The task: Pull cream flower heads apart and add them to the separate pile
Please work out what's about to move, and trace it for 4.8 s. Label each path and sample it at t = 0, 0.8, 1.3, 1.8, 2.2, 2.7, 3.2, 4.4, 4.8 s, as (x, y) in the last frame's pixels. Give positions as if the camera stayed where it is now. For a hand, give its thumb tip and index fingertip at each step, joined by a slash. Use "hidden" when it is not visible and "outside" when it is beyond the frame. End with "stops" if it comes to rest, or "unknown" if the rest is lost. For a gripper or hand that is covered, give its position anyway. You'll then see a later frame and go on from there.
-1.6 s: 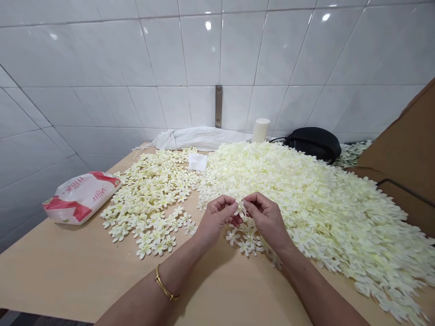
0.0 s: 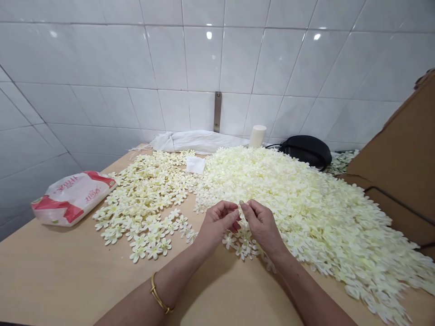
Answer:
cream flower head: (241, 214) (240, 217) (228, 208) (235, 211) (228, 207) (237, 209) (241, 211) (236, 210) (239, 213)
left hand: (244, 211)/(239, 211) (243, 215)/(239, 216) (228, 203)/(224, 205) (237, 206)/(233, 213) (232, 203)/(228, 211) (239, 209)/(232, 215) (244, 212)/(240, 212) (238, 208)/(231, 214) (241, 212)/(235, 216)
right hand: (241, 203)/(250, 219) (238, 204)/(250, 222) (244, 201)/(248, 212) (240, 207)/(238, 215) (256, 196)/(257, 208) (238, 208)/(236, 214) (243, 202)/(247, 218) (238, 205)/(232, 213) (233, 213)/(233, 212)

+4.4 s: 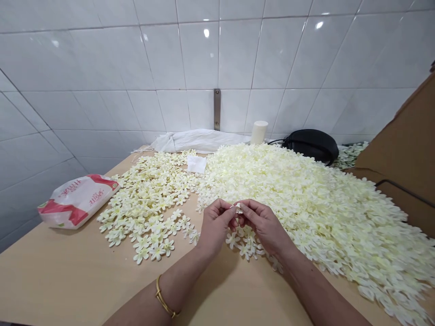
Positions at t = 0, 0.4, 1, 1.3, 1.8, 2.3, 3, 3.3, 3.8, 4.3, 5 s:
left hand: (240, 207)/(234, 213) (244, 211)/(238, 215) (240, 207)/(236, 214) (243, 209)/(240, 215) (240, 209)/(236, 212) (241, 209)/(234, 217) (243, 209)/(240, 223) (243, 215)/(245, 223) (245, 210)/(239, 223) (244, 210)/(242, 212) (234, 209)/(233, 215)
right hand: (240, 204)/(235, 212) (235, 212)/(236, 211) (244, 200)/(250, 215) (244, 202)/(252, 218) (242, 205)/(242, 205) (241, 207)/(242, 216) (237, 208)/(236, 212) (243, 202)/(244, 217) (242, 207)/(242, 215) (245, 204)/(252, 219) (263, 193)/(263, 201)

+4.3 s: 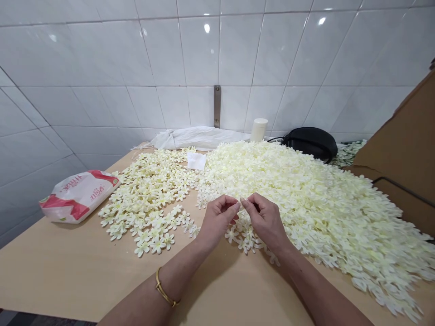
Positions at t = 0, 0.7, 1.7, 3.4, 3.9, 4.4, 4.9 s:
left hand: (243, 205)/(241, 207) (233, 204)/(232, 210) (264, 243)/(259, 239) (252, 188)/(242, 176) (166, 195)/(168, 189) (160, 215)/(156, 197) (198, 219)/(192, 198)
right hand: (243, 200)/(251, 214) (261, 188)/(261, 197) (272, 218)/(287, 246) (250, 203)/(245, 197) (248, 226)/(240, 208) (247, 240)/(239, 219) (229, 235)/(221, 233)

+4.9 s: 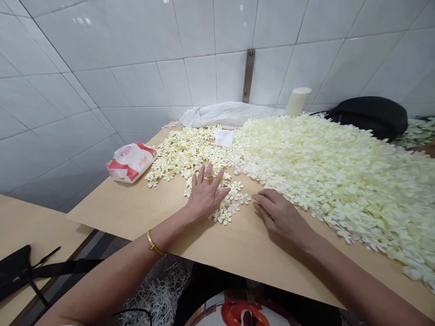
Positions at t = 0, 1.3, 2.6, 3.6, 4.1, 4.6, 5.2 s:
cream flower head: hidden hidden (269, 217) (284, 208) (277, 203) (282, 211) (274, 209)
left hand: (228, 189)/(222, 171) (228, 203)/(228, 196) (261, 200)/(256, 205) (281, 217)/(287, 211) (279, 204)/(271, 204) (283, 213)/(274, 211) (273, 217)/(268, 214)
right hand: (258, 204)/(250, 202) (263, 211)/(258, 212) (281, 230)/(264, 220) (284, 204)/(289, 222) (278, 208)/(274, 205) (287, 213)/(286, 212) (281, 217)/(276, 220)

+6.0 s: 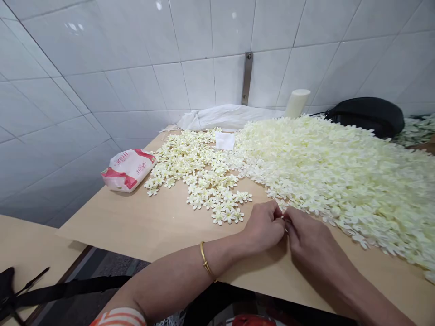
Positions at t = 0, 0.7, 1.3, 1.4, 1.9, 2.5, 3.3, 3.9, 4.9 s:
cream flower head: (283, 218) (283, 221) (276, 219) (278, 216) (272, 163) (263, 172) (274, 182) (275, 183) (274, 179)
left hand: (279, 222)/(281, 223) (272, 208)/(276, 206) (270, 196)/(274, 195) (271, 196)/(275, 196) (273, 173)/(278, 164) (262, 168)/(261, 173) (276, 182)/(270, 184) (271, 179)/(283, 194) (280, 183)/(274, 178)
right hand: (289, 223)/(284, 227) (294, 235)/(279, 235) (278, 221)/(272, 224) (280, 217)/(277, 223) (273, 156)/(274, 172) (267, 176)/(259, 161) (275, 183)/(269, 184) (277, 176)/(283, 193) (275, 180)/(275, 176)

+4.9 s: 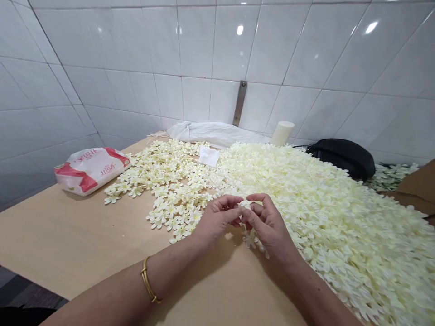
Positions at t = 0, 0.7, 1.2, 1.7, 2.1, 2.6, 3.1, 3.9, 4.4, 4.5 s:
cream flower head: (244, 206) (242, 208) (249, 210) (241, 210) (245, 212) (245, 210) (245, 213) (246, 292) (249, 301) (249, 298)
left hand: (249, 211)/(245, 205) (244, 207)/(237, 208) (251, 210)/(245, 204) (246, 209)/(237, 209) (243, 208)/(240, 207) (246, 210)/(244, 212) (243, 206)/(242, 214) (241, 291)/(244, 310) (242, 300)/(248, 315) (241, 301)/(246, 315)
right hand: (244, 207)/(247, 202) (243, 207)/(241, 205) (249, 201)/(255, 222) (242, 208)/(248, 208) (257, 211)/(251, 215) (248, 210)/(249, 208) (253, 213)/(246, 211) (256, 301)/(247, 298) (256, 299)/(250, 305) (257, 300)/(250, 306)

